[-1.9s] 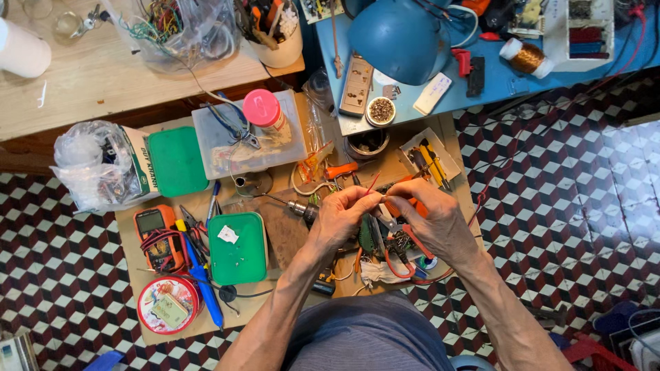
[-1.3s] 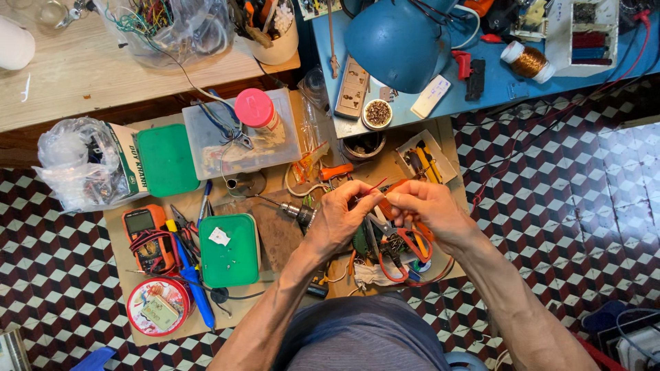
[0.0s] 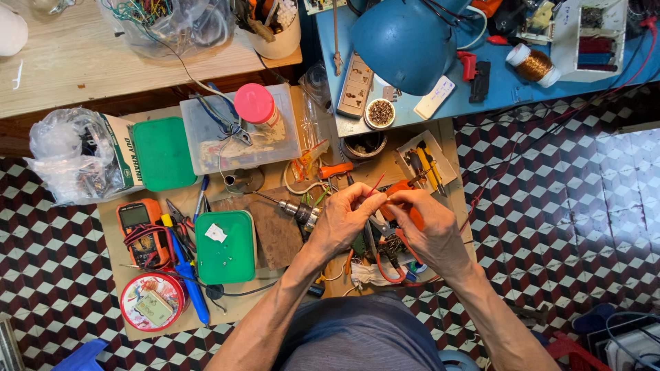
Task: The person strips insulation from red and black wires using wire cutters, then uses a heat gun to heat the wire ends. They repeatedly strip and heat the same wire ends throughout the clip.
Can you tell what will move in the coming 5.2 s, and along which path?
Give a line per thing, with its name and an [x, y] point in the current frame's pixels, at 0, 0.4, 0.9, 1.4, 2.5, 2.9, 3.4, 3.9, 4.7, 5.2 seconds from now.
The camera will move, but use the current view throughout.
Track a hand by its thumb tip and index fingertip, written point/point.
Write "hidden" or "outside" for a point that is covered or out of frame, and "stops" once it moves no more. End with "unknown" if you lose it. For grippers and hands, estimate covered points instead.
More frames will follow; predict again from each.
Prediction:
red and black wire pair: [369, 193] [370, 192] [361, 176] [350, 194] [358, 178] [355, 185] [335, 202] [339, 206] [371, 174] [382, 176]
red-handled scissors: [386, 243] [386, 243] [386, 243] [386, 243] [386, 243] [386, 243] [386, 243] [390, 234] [410, 221] [410, 210]
left hand: [382, 198]/[381, 200] [379, 200]/[379, 199] [354, 180]/[361, 185] [349, 177]/[358, 176] [356, 179]/[360, 175] [357, 192]/[357, 186] [338, 205]/[333, 199] [333, 213]/[332, 207] [370, 179]/[370, 173] [385, 180]/[386, 173]
right hand: [390, 212]/[396, 197] [399, 199]/[390, 203] [423, 190]/[412, 187] [438, 227]/[430, 227] [438, 251]/[430, 249] [431, 271]/[424, 269] [416, 291]/[412, 290] [387, 257]/[404, 237] [395, 239]/[411, 231] [393, 229]/[415, 217]

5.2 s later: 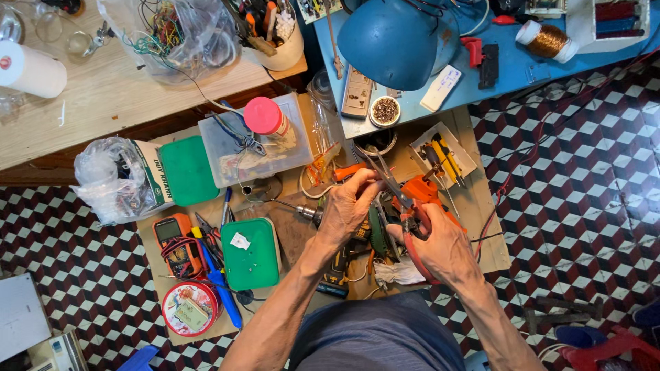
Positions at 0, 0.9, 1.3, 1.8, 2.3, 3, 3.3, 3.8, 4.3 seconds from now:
red and black wire pair: [375, 180] [430, 216] [376, 195] [360, 185] [364, 180] [362, 185] stops
red-handled scissors: [408, 212] [461, 279] [411, 233] [396, 217] [397, 215] [401, 218] [403, 220] stops
left hand: [378, 184]/[380, 177] [427, 221]/[430, 216] [376, 200]/[378, 196] [361, 187]/[364, 182] [366, 187]/[365, 180] [362, 190]/[365, 185] [364, 190]/[366, 185] [367, 191]/[370, 185] [369, 193]/[371, 189]
right hand: [392, 233]/[416, 219] [443, 285]/[457, 284] [394, 255]/[418, 227] [381, 242]/[403, 213] [381, 241]/[403, 219] [387, 241]/[410, 215] [388, 242]/[412, 218] [390, 243]/[415, 216] [391, 246]/[413, 225]

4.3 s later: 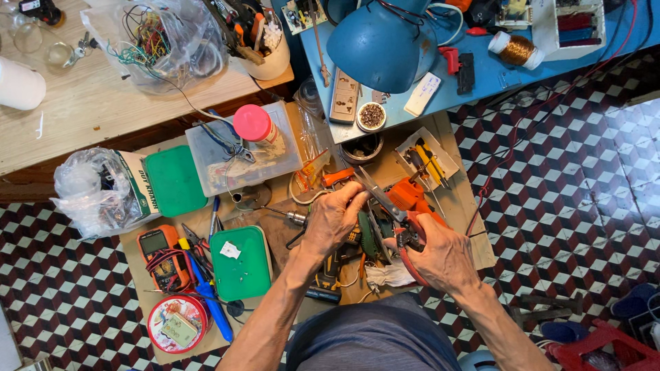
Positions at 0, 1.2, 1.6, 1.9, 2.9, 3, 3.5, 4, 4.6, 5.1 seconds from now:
red and black wire pair: [364, 190] [359, 233] [362, 207] [360, 209] [358, 207] [360, 209] [359, 211] [361, 212] [368, 210] [367, 212]
red-handled scissors: [403, 222] [503, 234] [407, 260] [401, 259] [398, 247] [401, 246] [405, 246] [408, 247] [409, 245] [414, 245]
left hand: [367, 195]/[369, 191] [345, 228]/[357, 232] [358, 214]/[360, 210] [359, 213]/[360, 208] [361, 214]/[364, 208] [361, 215]/[363, 211] [361, 218]/[363, 215] [362, 216]/[364, 213] [370, 216]/[374, 214] [367, 216]/[371, 217]
right hand: [390, 246]/[409, 225] [507, 225]/[477, 235] [390, 276]/[409, 267] [384, 282]/[410, 258] [381, 275]/[411, 249] [384, 273]/[413, 244] [388, 275]/[414, 248] [391, 276]/[417, 247] [392, 272]/[423, 248] [401, 273]/[424, 246]

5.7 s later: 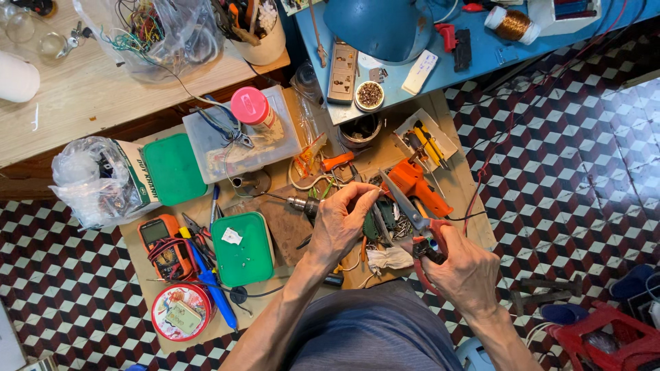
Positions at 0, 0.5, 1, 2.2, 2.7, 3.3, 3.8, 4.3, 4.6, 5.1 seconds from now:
red and black wire pair: [378, 189] [375, 193] [375, 225] [417, 165] [411, 164] [399, 159] [394, 156] [390, 152] [391, 150] [392, 158]
red-handled scissors: [424, 230] [406, 231] [411, 216] stops
left hand: [374, 195]/[377, 192] [368, 199]/[373, 195] [369, 231]/[376, 227] [411, 168]/[405, 171] [410, 171]/[403, 168] [393, 162]/[389, 160] [392, 164]/[384, 158] [387, 157]/[380, 155] [384, 153]/[379, 153] [383, 160]/[382, 158]
right hand: [412, 248]/[435, 231] [399, 249]/[421, 227] [382, 240]/[377, 225] [431, 172]/[431, 154] [423, 160]/[419, 157] [407, 164]/[407, 149] [402, 150]/[399, 157] [413, 131]/[407, 137] [412, 151]/[403, 139] [409, 153]/[405, 153]

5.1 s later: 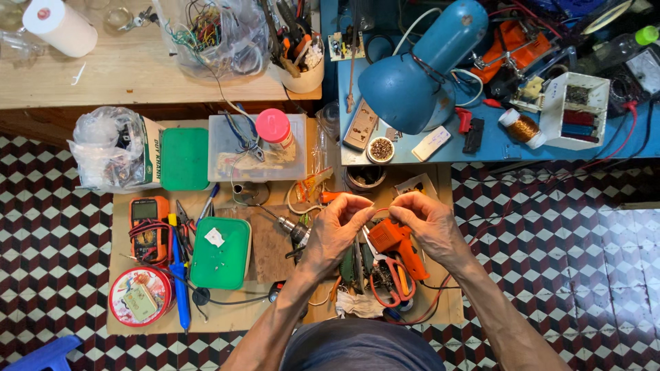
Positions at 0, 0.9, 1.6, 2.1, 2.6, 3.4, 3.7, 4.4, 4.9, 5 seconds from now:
red and black wire pair: [378, 210] [355, 172] [358, 167] [361, 161] [360, 162] [360, 160] [361, 158] [357, 159] stops
orange soldering gun: [393, 238] [394, 232] [497, 241] [450, 205] [426, 228] [435, 199] [435, 205] [427, 222] [430, 212] [432, 208]
left hand: [369, 211]/[369, 208] [348, 179]/[350, 180] [354, 174]/[356, 173] [359, 166]/[359, 171] [358, 164]/[358, 170] [358, 163]/[358, 167] [361, 160]/[360, 163] stops
right hand: [395, 210]/[391, 208] [404, 258]/[422, 233] [443, 242]/[461, 218] [416, 216]/[416, 213] [419, 250]/[415, 236] [401, 198]/[402, 197] [402, 206]/[405, 207] [415, 234]/[415, 223] [409, 231]/[411, 217] [406, 221]/[408, 209]

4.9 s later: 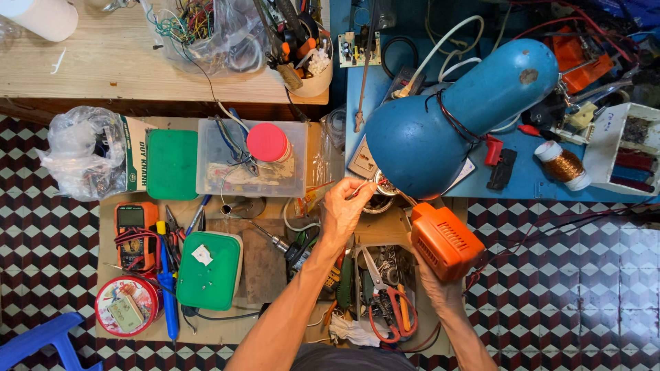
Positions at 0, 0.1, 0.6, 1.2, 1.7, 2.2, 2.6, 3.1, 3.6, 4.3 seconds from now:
right hand: [418, 262]/[422, 246] [416, 255]/[420, 239] [413, 242]/[416, 239] [413, 243]/[415, 240] [410, 253]/[414, 249] [410, 252]/[414, 249] [413, 251]/[416, 249] [410, 251]/[413, 249] stops

